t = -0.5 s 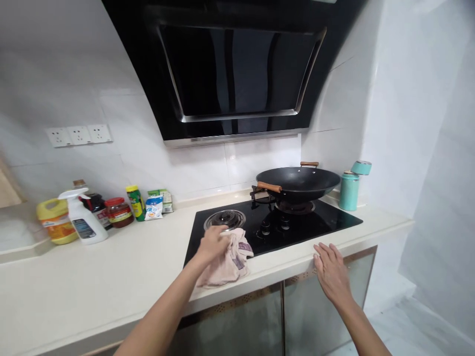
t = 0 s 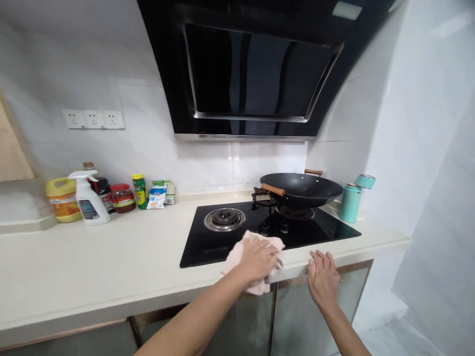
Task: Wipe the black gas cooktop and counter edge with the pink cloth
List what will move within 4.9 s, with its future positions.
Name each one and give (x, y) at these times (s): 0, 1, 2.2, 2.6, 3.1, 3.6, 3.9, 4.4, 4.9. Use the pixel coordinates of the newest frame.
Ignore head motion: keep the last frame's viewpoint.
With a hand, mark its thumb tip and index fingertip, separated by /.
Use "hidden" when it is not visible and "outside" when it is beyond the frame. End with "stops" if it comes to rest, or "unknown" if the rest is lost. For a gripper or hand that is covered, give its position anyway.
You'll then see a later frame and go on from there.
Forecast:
pink cloth: (252, 263) (257, 262) (213, 247) (193, 266) (245, 278) (250, 280) (191, 293) (141, 298) (175, 283)
left hand: (275, 256)/(277, 254) (266, 253)/(267, 246) (219, 235)/(216, 230) (198, 252)/(199, 247) (266, 278)/(263, 269) (266, 289)/(262, 273) (208, 285)/(207, 277) (158, 268)/(159, 266) (183, 254)/(183, 254)
right hand: (311, 263)/(310, 254) (313, 266)/(312, 256) (313, 268)/(312, 258) (313, 269)/(312, 258) (314, 270)/(313, 259) (316, 271)/(314, 259) (316, 271)/(314, 259) (315, 265)/(313, 260) (221, 252)/(224, 259)

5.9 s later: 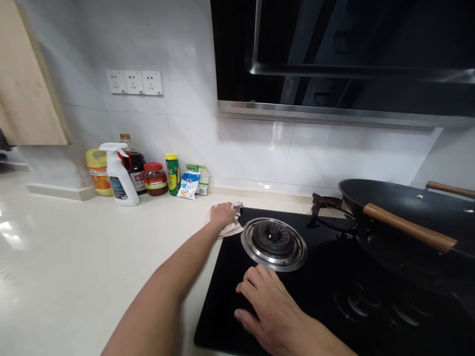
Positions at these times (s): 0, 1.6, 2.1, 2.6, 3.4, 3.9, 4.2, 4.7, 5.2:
pink cloth: (231, 222) hidden (296, 231) (306, 242) (269, 211) (243, 223) (240, 240) (243, 240) (255, 213)
right hand: (236, 316)/(235, 301) (234, 310)/(236, 290) (236, 310)/(236, 288) (235, 306)/(238, 287) (238, 308)/(238, 287) (239, 309)/(237, 290) (238, 310)/(236, 289) (239, 308)/(236, 290) (237, 306)/(239, 290)

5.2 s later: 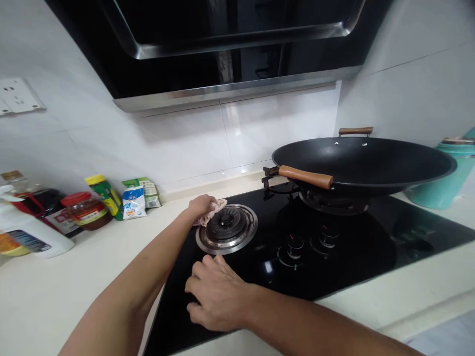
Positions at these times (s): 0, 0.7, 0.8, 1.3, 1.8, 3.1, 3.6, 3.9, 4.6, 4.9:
pink cloth: (212, 210) (235, 203) (237, 204) (254, 209) (258, 237) (237, 261) (199, 272) (202, 269) (186, 228) (198, 255)
left hand: (213, 210)/(217, 206) (236, 206)/(238, 203) (237, 206)/(240, 204) (258, 213)/(257, 216) (272, 226)/(275, 226) unknown
right hand: (185, 313)/(191, 295) (185, 314)/(191, 294) (185, 313)/(191, 293) (186, 314)/(190, 292) (175, 317)/(194, 309) (190, 285)/(201, 291) (194, 292)/(198, 252) (201, 278)/(205, 249) (182, 232)/(186, 221) (201, 257)/(199, 246)

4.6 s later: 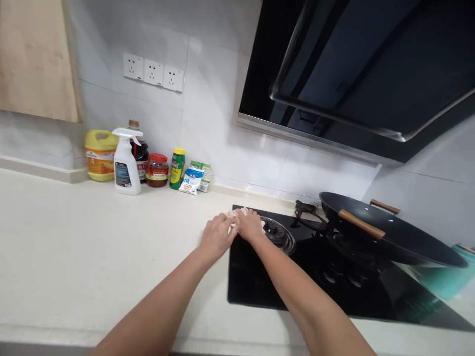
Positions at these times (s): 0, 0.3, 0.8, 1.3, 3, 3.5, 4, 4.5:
pink cloth: (239, 218) (250, 242) (287, 253) (288, 249) (257, 213) (241, 220) (262, 255) (291, 241)
left hand: (234, 226)/(235, 224) (232, 232)/(233, 233) (238, 242)/(238, 242) (239, 243)/(239, 245) (247, 256)/(247, 256) (232, 227)/(233, 225) (230, 227)/(231, 229) (240, 238)/(241, 240)
right hand: (237, 218)/(238, 212) (255, 244)/(251, 235) (302, 255)/(291, 252) (277, 244)/(285, 236) (258, 214)/(262, 212) (240, 227)/(240, 220) (273, 265)/(268, 256) (293, 246)/(297, 241)

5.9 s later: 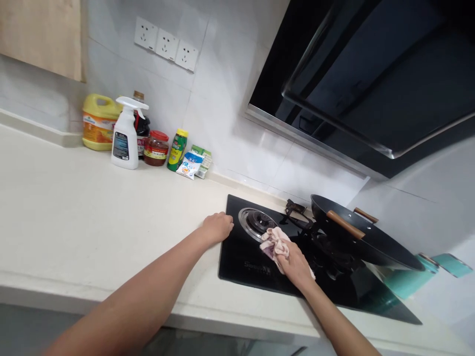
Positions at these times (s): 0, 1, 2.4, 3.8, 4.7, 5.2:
pink cloth: (278, 247) (240, 210) (341, 314) (279, 286) outside (416, 339)
left hand: (232, 223)/(231, 228) (225, 200)/(225, 203) (237, 229)/(235, 229) (237, 225)/(233, 225) stops
right hand: (279, 253)/(277, 239) (239, 204)/(239, 203) (349, 324)/(349, 316) (272, 307)/(273, 279) outside unknown

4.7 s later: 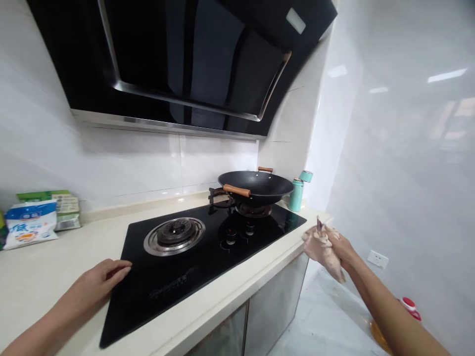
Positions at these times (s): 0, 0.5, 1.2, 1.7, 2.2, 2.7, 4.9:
pink cloth: (324, 249) (302, 242) (276, 233) (256, 249) (287, 235) (235, 265) (224, 233)
left hand: (130, 266)/(133, 267) (131, 267)/(133, 269) (132, 271)/(135, 269) (129, 267)/(133, 271) (136, 270)/(137, 268) (138, 272)/(140, 268) (136, 279)/(144, 275)

